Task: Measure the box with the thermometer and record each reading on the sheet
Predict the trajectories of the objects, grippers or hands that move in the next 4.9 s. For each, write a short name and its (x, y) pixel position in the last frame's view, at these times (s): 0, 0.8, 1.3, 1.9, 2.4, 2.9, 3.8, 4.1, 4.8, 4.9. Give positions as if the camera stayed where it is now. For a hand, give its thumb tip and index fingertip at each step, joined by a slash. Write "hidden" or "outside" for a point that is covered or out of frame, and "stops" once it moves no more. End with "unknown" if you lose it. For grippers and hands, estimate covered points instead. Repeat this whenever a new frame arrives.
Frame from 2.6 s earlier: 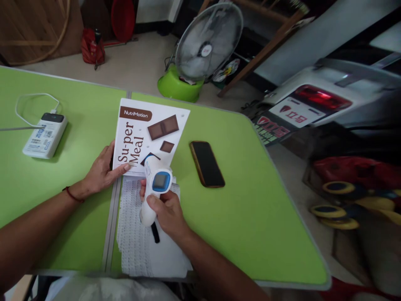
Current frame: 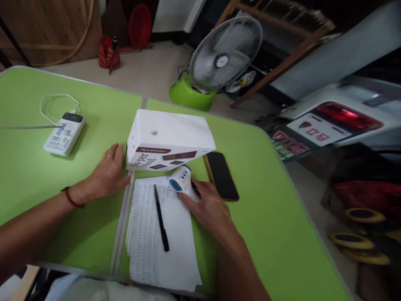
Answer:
white power bank with cable: (65, 134) (70, 127) (77, 121) (79, 122) (75, 128) (72, 130) (72, 133) stops
black pen: (161, 218) (161, 218) (161, 218) (161, 218) (161, 218) (161, 218) (181, 194) (183, 208) (194, 208) (195, 209)
right hand: (182, 192)/(186, 181) (181, 192)/(185, 181) (180, 191)/(185, 181) (181, 191)/(185, 180) (181, 191)/(185, 180) (180, 190)/(186, 179) (181, 199)/(183, 179) (173, 201)/(179, 189) (162, 194)/(162, 192) (163, 194)/(163, 194)

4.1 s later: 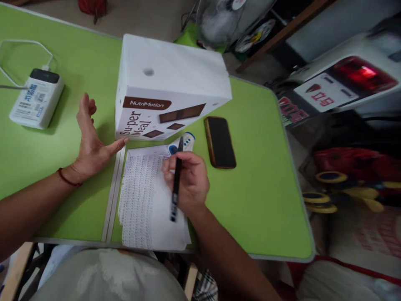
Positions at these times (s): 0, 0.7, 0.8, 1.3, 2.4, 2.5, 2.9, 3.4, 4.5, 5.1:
black pen: (177, 178) (188, 178) (189, 179) (183, 181) (183, 181) (184, 182) (187, 179) (186, 181) stops
left hand: (127, 147)/(91, 95) (137, 160)/(129, 163) (139, 169)/(135, 164) (135, 173)/(133, 166) stops
right hand: (167, 172)/(174, 159) (155, 167)/(155, 165) (156, 166)/(156, 166) (152, 167)/(151, 169) (153, 168)/(152, 171) (153, 168)/(152, 171) (156, 167)/(155, 171) (155, 168)/(155, 172) stops

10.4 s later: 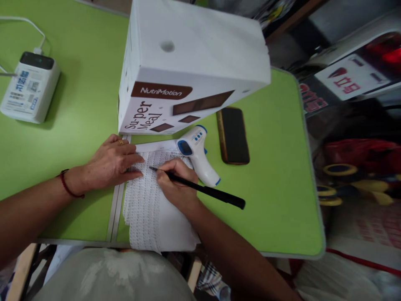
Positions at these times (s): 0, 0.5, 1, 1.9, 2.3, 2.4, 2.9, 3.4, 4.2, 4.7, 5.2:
white NutriMotion Super Meal box: (188, 65) (188, 65) (188, 65) (173, 100) (170, 101) (170, 103) (172, 103) (174, 102) (173, 102) (172, 81) (187, 66)
white and blue infrared thermometer: (197, 150) (197, 150) (197, 150) (242, 150) (200, 137) (195, 137) (192, 141) (192, 140) (189, 141) (181, 155) (191, 149)
black pen: (197, 186) (198, 185) (167, 188) (172, 195) stops
left hand: (142, 171)/(139, 162) (142, 172)/(139, 162) (139, 142)/(118, 129) (139, 129)/(130, 112) (139, 134)/(134, 116) (140, 137)/(134, 114) (136, 138)/(136, 116) (138, 140)/(137, 117) (138, 138)/(135, 119) (136, 130)/(118, 85) (135, 140)/(115, 98)
right hand: (160, 171)/(161, 176) (160, 170)/(161, 175) (159, 170)/(145, 165) (217, 161)/(204, 150) (184, 147)/(172, 162) (179, 146)/(169, 161) (174, 154)/(162, 152) (172, 153)/(161, 152) (168, 153)/(160, 152) (179, 167)/(177, 155) (185, 159)/(190, 154)

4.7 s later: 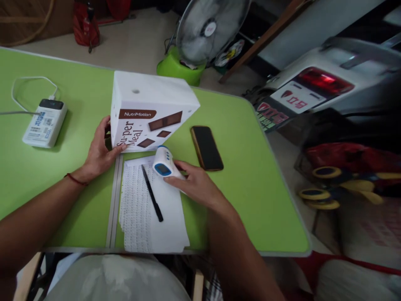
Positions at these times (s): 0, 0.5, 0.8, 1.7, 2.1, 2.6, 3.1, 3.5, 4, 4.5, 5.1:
white NutriMotion Super Meal box: (151, 113) (160, 103) stops
white and blue infrared thermometer: (167, 166) (174, 161) (177, 163) stops
black pen: (152, 193) (152, 193) (159, 192) (184, 180) (178, 184) stops
left hand: (127, 148)/(113, 117) (128, 156)/(111, 125) (135, 173)/(112, 136) (136, 175)/(115, 137) (136, 175)/(116, 136) unknown
right hand: (165, 176)/(164, 166) (169, 169)/(173, 165) (158, 177)/(149, 172) (151, 175)/(151, 174) (150, 174)/(150, 178) (149, 176)/(150, 179) (149, 176)/(150, 179) (150, 175)/(151, 179) (152, 175)/(152, 179) (151, 176)/(151, 179) (149, 177)/(150, 180)

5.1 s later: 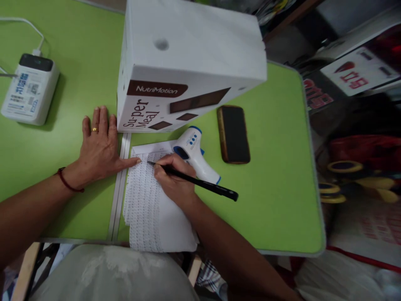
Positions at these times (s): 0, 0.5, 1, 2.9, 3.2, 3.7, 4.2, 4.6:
white NutriMotion Super Meal box: (185, 64) (185, 64) (185, 64) hidden (168, 80) (166, 92) (165, 97) (166, 97)
white and blue infrared thermometer: (194, 150) (194, 150) (194, 150) (187, 148) (187, 149) hidden (193, 129) (190, 128)
black pen: (193, 180) (197, 179) (196, 180) (148, 192) stops
right hand: (157, 166)/(158, 170) (159, 166)/(160, 170) (160, 166)/(161, 171) (175, 161)/(182, 139) (185, 163)/(192, 152) unknown

